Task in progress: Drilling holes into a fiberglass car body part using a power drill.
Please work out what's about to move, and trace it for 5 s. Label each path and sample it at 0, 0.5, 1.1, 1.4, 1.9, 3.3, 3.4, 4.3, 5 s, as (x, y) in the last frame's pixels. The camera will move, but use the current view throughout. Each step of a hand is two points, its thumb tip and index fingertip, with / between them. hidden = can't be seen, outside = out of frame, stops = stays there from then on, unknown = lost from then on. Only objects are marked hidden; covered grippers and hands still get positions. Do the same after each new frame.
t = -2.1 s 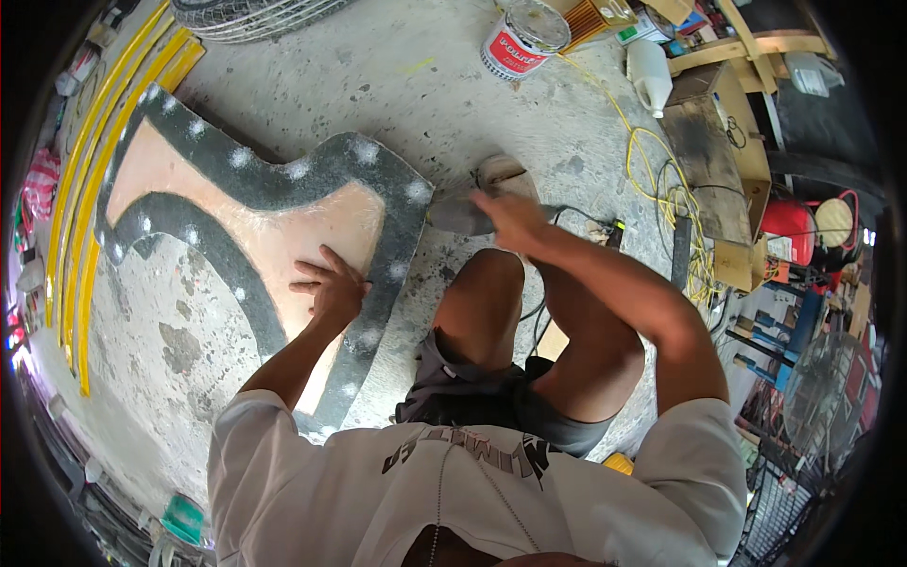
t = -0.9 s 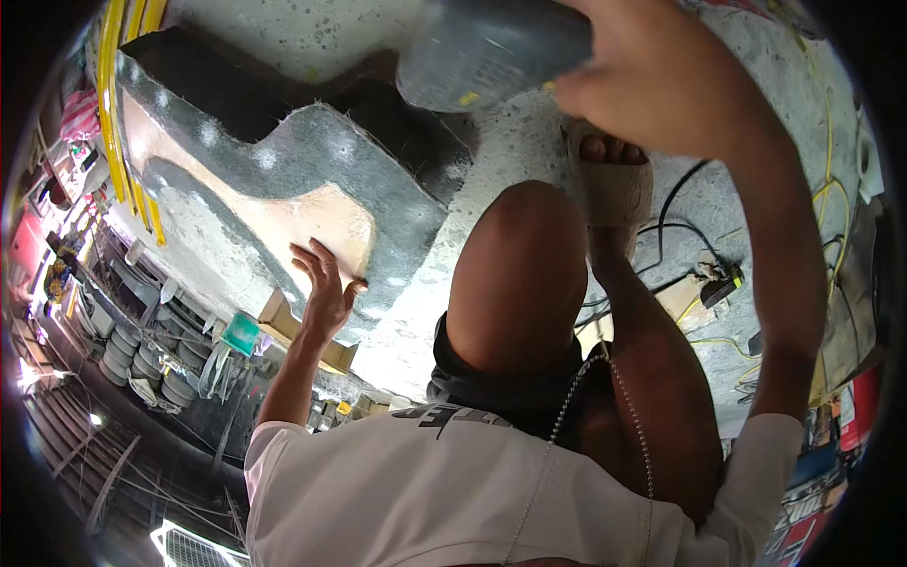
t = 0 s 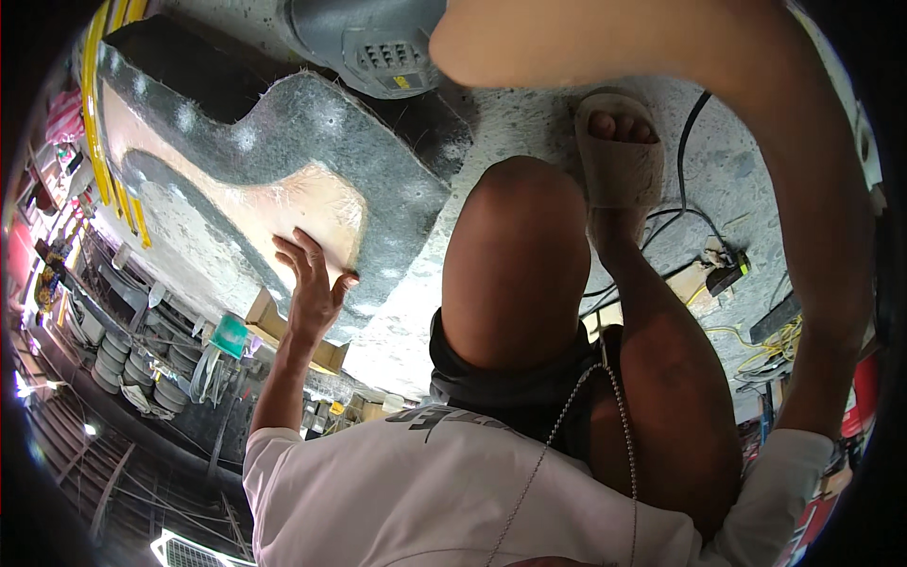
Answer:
gray corded power drill: (368, 43) (363, 62) (363, 59) (407, 50) (441, 47) (391, 55) (389, 52) (406, 56) (382, 46)
left hand: (359, 274)/(298, 227) (360, 275)/(298, 226) (360, 277)/(298, 225) (367, 267)/(306, 220) (370, 254)/(316, 205) (363, 270)/(308, 224) stops
right hand: (564, 22)/outside (552, 22)/outside (550, 52)/(503, 17) (531, 26)/outside outside outside outside outside outside

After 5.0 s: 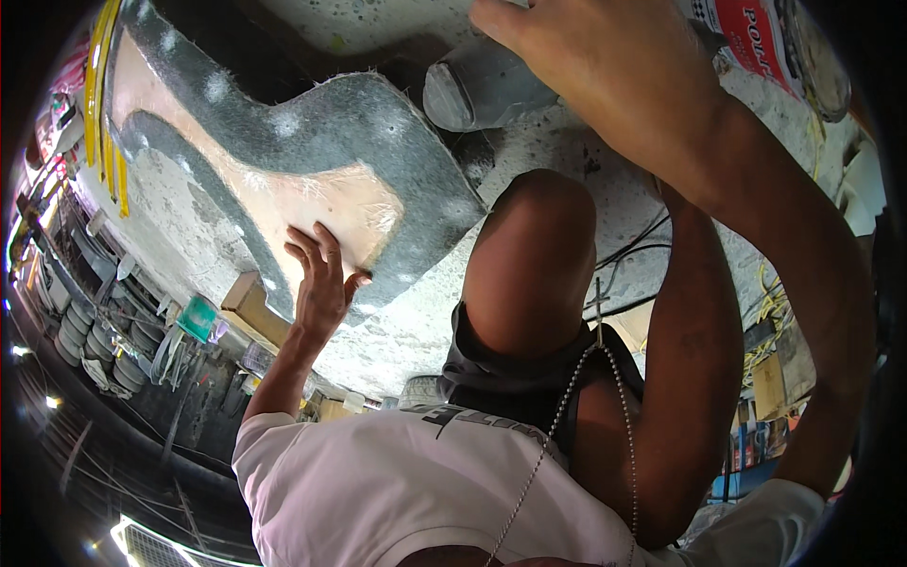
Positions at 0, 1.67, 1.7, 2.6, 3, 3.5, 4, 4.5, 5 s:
gray corded power drill: (489, 85) outside outside outside (303, 43) (273, 40) (223, 52) (286, 41) (251, 37)
left hand: (373, 275)/(318, 223) (366, 276)/(318, 228) (366, 277)/(318, 229) (388, 294)/(340, 243) (401, 272)/(358, 214) (392, 285)/(354, 228) (387, 296)/(352, 239) (383, 293)/(339, 238) (389, 281)/(344, 227)
right hand: (558, 55)/(546, 28) outside unknown

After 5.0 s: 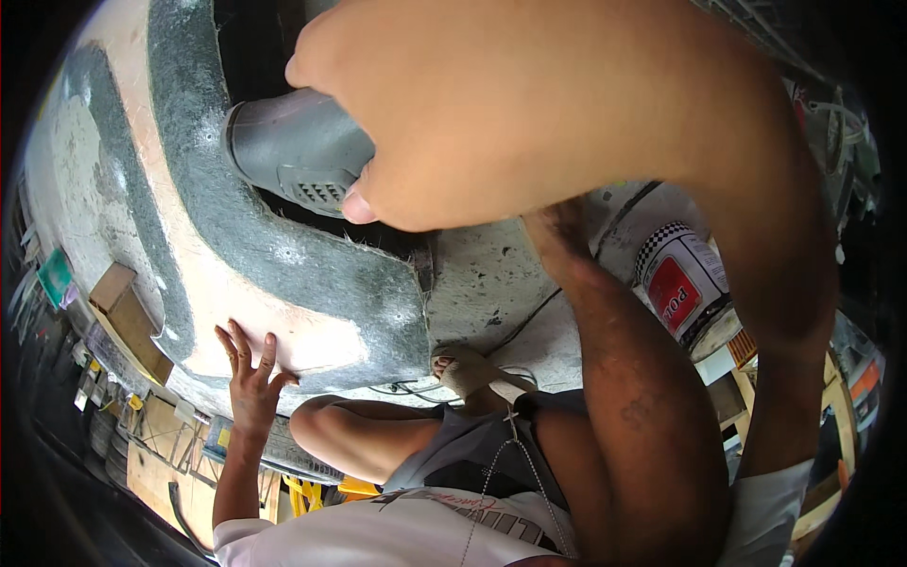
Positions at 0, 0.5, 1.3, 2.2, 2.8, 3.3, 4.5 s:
gray corded power drill: (302, 150) (284, 181) (287, 206) (354, 209) (338, 208) stops
right hand: (436, 94)/(405, 49) (438, 181)/(402, 129) (384, 186)/(333, 135) (438, 178)/(352, 136) (394, 152)/(372, 139) (396, 154)/(374, 142) (401, 155)/(367, 133)

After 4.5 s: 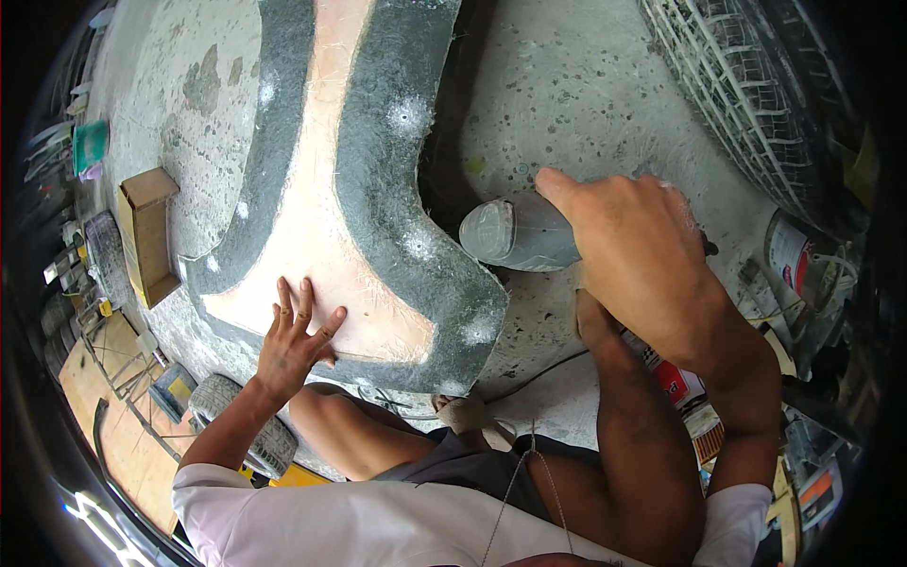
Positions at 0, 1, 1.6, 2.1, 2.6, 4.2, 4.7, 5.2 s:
gray corded power drill: (524, 232) (523, 230) (520, 227) (525, 222) (587, 166) (490, 146) (484, 148) (474, 146)
right hand: (585, 223)/(571, 198) (582, 213)/(573, 196) (579, 206)/(571, 194) (585, 233)/(557, 175) (620, 200)/(611, 138) (617, 219)/(620, 201) (580, 218)/(586, 209) (585, 216)/(587, 208)

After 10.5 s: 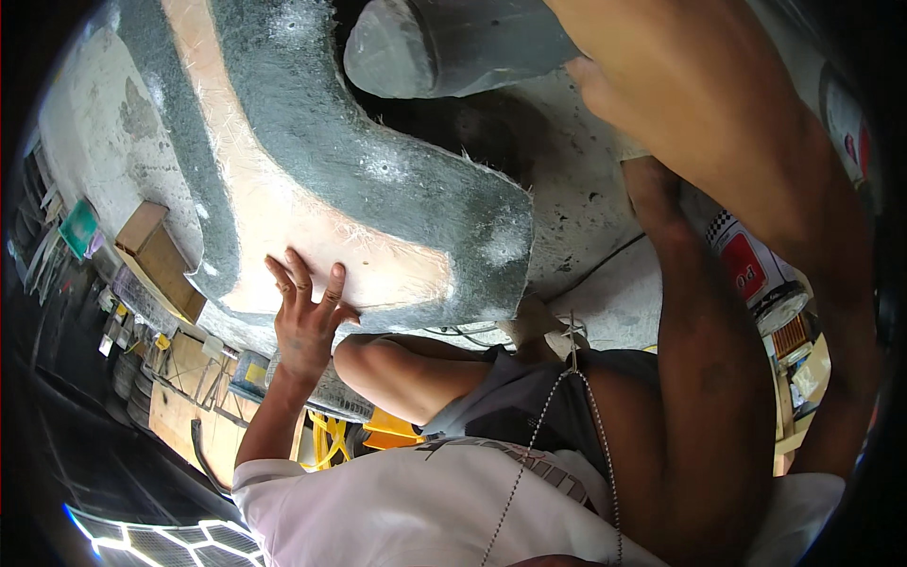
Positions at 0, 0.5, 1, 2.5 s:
gray corded power drill: (456, 45) (447, 34) (431, 58) (577, 21)
left hand: (351, 309)/(344, 262) (350, 313)/(343, 263) (348, 314)/(344, 264) (427, 327)/(427, 318)
right hand: (574, 25)/outside outside (544, 20)/outside (637, 100)/(642, 29)

